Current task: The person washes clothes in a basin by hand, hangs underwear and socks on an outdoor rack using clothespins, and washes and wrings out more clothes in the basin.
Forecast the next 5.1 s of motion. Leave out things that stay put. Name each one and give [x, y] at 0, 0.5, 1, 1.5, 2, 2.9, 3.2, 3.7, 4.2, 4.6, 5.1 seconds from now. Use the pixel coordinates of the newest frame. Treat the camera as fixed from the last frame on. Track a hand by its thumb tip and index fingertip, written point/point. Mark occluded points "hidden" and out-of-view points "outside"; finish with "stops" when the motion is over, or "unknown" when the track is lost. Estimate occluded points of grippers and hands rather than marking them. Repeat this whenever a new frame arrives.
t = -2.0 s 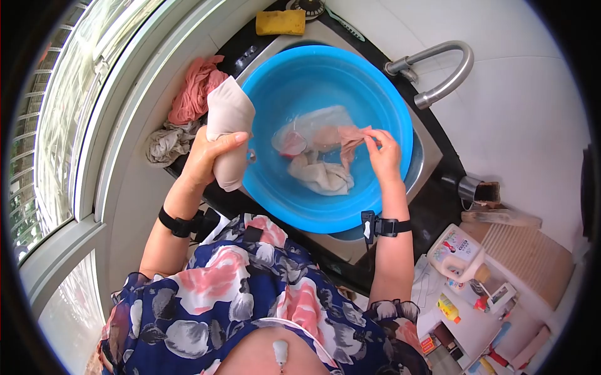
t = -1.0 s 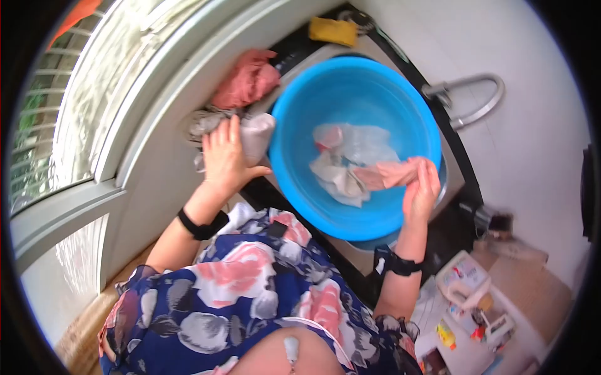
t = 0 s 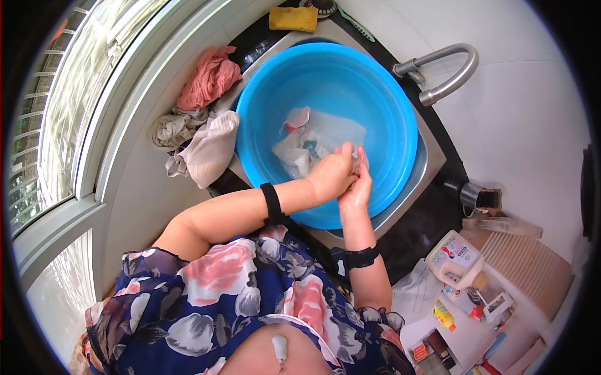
beige bra: [209, 150] [209, 150] [209, 150] [209, 150] [218, 145] [134, 227] [119, 293] [142, 341] [144, 351] [138, 358] [139, 360]
pair of tan sheer socks: [357, 161] [359, 163] [360, 166] [338, 171] [369, 168] hidden hidden [138, 304] [126, 325] [116, 335] hidden
left hand: [355, 172]/[351, 157] [356, 189]/[370, 176] [351, 193]/[360, 178] [269, 156]/[262, 122] [221, 152]/[221, 118] [135, 223]/[137, 192] [115, 291]/[110, 270] [143, 345]/[137, 337] [148, 358]/[142, 352] [139, 363]/[134, 357] [141, 363]/[137, 358]
right hand: [365, 154]/[355, 143] [375, 148]/[365, 141] [378, 136]/[364, 146] [334, 147]/[333, 151] [370, 157]/[376, 144] [176, 175]/[176, 169] [133, 247]/[133, 243] [141, 308]/[142, 310] [126, 328]/[121, 328] [115, 337]/[114, 336] [97, 341]/[97, 342]

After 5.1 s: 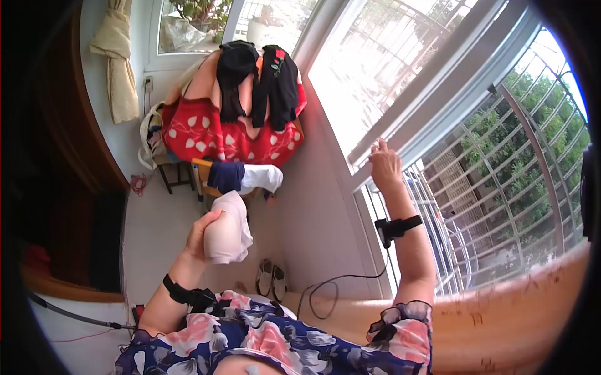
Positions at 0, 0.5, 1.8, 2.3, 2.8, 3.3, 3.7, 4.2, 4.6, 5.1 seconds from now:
beige bra: [227, 231] [267, 176] [221, 151] [243, 166] [340, 94] [419, 60] [410, 74] [398, 86] [381, 85] [379, 82]
pair of tan sheer socks: hidden hidden hidden hidden [378, 129] [412, 82] [413, 80] [416, 89] [407, 85] [404, 88]
sliding window pane: [390, 75] [444, 111] [444, 166] [452, 177] [445, 71] stops
left hand: [216, 207]/[235, 213] [270, 160]/[282, 173] [217, 145]/[228, 156] [248, 158]/[260, 167] [335, 70]/[349, 81] [413, 36]/[423, 47] [419, 62]/[423, 77] [391, 75]/[387, 81] [371, 66]/[371, 73] [376, 62]/[381, 63]
right hand: [376, 158]/[374, 148] [402, 192]/[403, 191] [370, 114]/[371, 113] [379, 130]/[381, 131] [370, 121]/[371, 121] [414, 71]/[433, 74] [412, 69]/[422, 71] [413, 84]/[416, 83] [403, 85]/[401, 76] [397, 87]/[402, 77]

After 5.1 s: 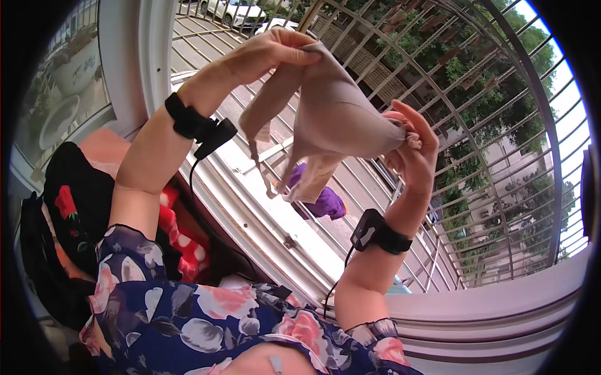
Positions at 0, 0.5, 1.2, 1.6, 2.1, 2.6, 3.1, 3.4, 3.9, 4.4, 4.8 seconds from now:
beige bra: [331, 112] [330, 74] [359, 121] [373, 114] [387, 93] [388, 102] [415, 130] [393, 133] [375, 114] [368, 78] [363, 69]
pair of tan sheer socks: [411, 142] [349, 135] [437, 94] [478, 105] [464, 90] [458, 95] [459, 53] [397, 31] [383, 14] [414, 48] [418, 38]
metal peg drying hanger: [450, 27] [450, 27] [450, 27] [450, 27] [454, 20] [457, 24] [454, 11] [447, 11] [438, 5] [436, 7] [442, 3]
left hand: [312, 58]/[326, 55] [395, 11]/[401, 17] [406, 88]/[406, 82] [426, 90]/[430, 90] [434, 65]/[440, 64] [444, 65]/[441, 60] [450, 80]/[442, 79] [444, 100]/[439, 94] [433, 98]/[433, 97] [374, 31]/[375, 27] [380, 15]/[378, 14]
right hand: [390, 132]/[396, 98] [330, 140]/[332, 134] [417, 81]/[414, 84] [487, 75]/[483, 76] [474, 62]/[466, 65] [464, 65]/[459, 69] [453, 31]/[448, 30] [390, 4]/[390, 8] outside [408, 16]/[404, 24] [421, 4]/[409, 9]

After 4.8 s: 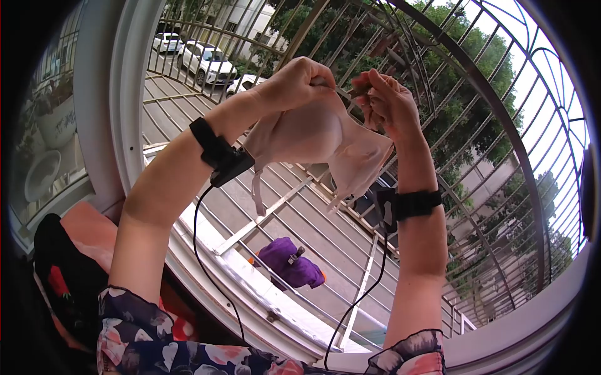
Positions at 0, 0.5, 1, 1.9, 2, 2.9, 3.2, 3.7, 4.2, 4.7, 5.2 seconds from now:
beige bra: [324, 141] [327, 142] [328, 145] [349, 148] stops
pair of tan sheer socks: [374, 109] [373, 108] [367, 118] [278, 208] [269, 211] [218, 222] [214, 238] [221, 222] [235, 246] [218, 230] [230, 226]
metal peg drying hanger: [399, 56] [400, 55] [402, 57] [391, 95] stops
left hand: [331, 90]/[330, 88] [339, 89]/[341, 87] [335, 89]/[330, 84] [264, 197]/[268, 191] [252, 196]/[256, 191] [178, 197]/[186, 193] [184, 203]/[201, 195] [166, 198]/[172, 190] [187, 208]/[184, 198] [231, 230]/[225, 211] [210, 210]/[227, 205]
right hand: [375, 68]/[363, 75] [374, 67]/[364, 77] [369, 80]/[361, 94] [313, 181]/[286, 186] [304, 189]/[279, 193] [245, 233]/[241, 223] [244, 225]/[243, 227] [287, 220]/[285, 208] [283, 239]/[279, 227] [237, 220]/[234, 215] [258, 216]/[256, 202]

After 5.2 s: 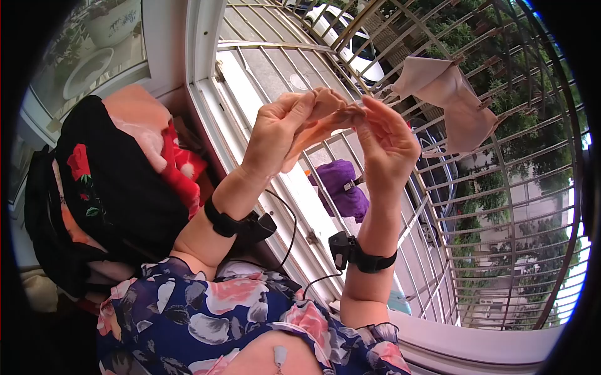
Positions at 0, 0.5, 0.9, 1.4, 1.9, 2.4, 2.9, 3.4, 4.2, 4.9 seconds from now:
pair of tan sheer socks: [324, 117] [340, 160] [328, 159] [366, 124] [380, 137] [399, 99] [417, 115] [427, 118] [439, 123] [439, 123]
purple and orange cloth: [342, 190] [342, 190] [342, 190] [342, 190] [342, 190] [342, 190] [342, 190] [342, 190] [341, 191] [356, 148]
large metal clip: [353, 184] [353, 184] [353, 184] [353, 184] [353, 184] [353, 184] [353, 184] [353, 184] [360, 178] [412, 155]
metal peg drying hanger: [507, 58] [507, 58] [507, 58] [507, 58] [507, 58] [512, 60] [523, 72] [517, 87] hidden hidden
left hand: [306, 93]/[325, 94] [326, 114]/[322, 107] [342, 123]/[337, 118] [386, 129]/[388, 105] [416, 95]/[424, 96] [438, 73]/[442, 73] [469, 82]/[473, 80] [484, 79]/[483, 82] [341, 178]/[350, 159] [372, 106]/[363, 96]
right hand: [361, 115]/[365, 100] [373, 142]/[373, 132] [352, 130]/[355, 115] [393, 116]/[396, 107] [446, 118]/[445, 109] [481, 81]/[483, 85] [501, 89]/[497, 88] [499, 90]/[497, 91] [350, 183]/[367, 174] [421, 164]/[424, 167]

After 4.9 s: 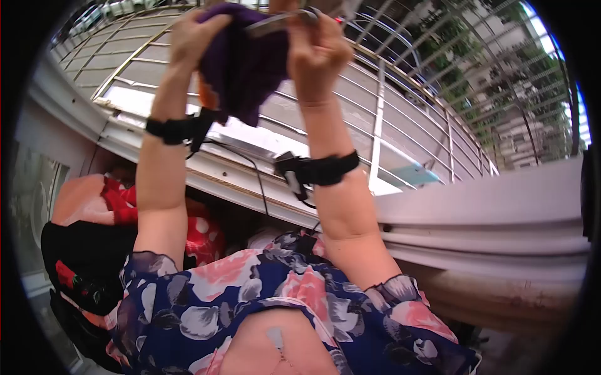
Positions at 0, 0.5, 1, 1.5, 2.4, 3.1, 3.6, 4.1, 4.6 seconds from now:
purple and orange cloth: [239, 61] [413, 205] [390, 295] [363, 269] [400, 272] [379, 271] [353, 273] [409, 282] [423, 358]
large metal clip: [286, 21] outside [482, 212] [490, 219] [500, 227] [465, 215] [419, 195] [533, 326] hidden
sliding window pane: [488, 234] [488, 234] [488, 234] [488, 234] [486, 133] [488, 148] [419, 179] [475, 222] [475, 222]
peach patterned curtain: [488, 295] [488, 295] [488, 295] [527, 267] [530, 259] [517, 238] [504, 222] stops
left hand: [224, 17]/[215, 18] [280, 368]/[266, 328] [358, 302]/[350, 267] [336, 264]/[330, 242] [381, 274]/[376, 262] [378, 269]/[373, 257] [363, 267]/[360, 250] [425, 283]/[431, 270] [437, 359]/[447, 352]
right hand: [297, 19]/[303, 19] [299, 347]/[308, 329] [486, 210]/[491, 195] [497, 238]/[501, 249] [510, 223]/[508, 222] [475, 210]/[475, 193] [417, 188]/[432, 165] unknown

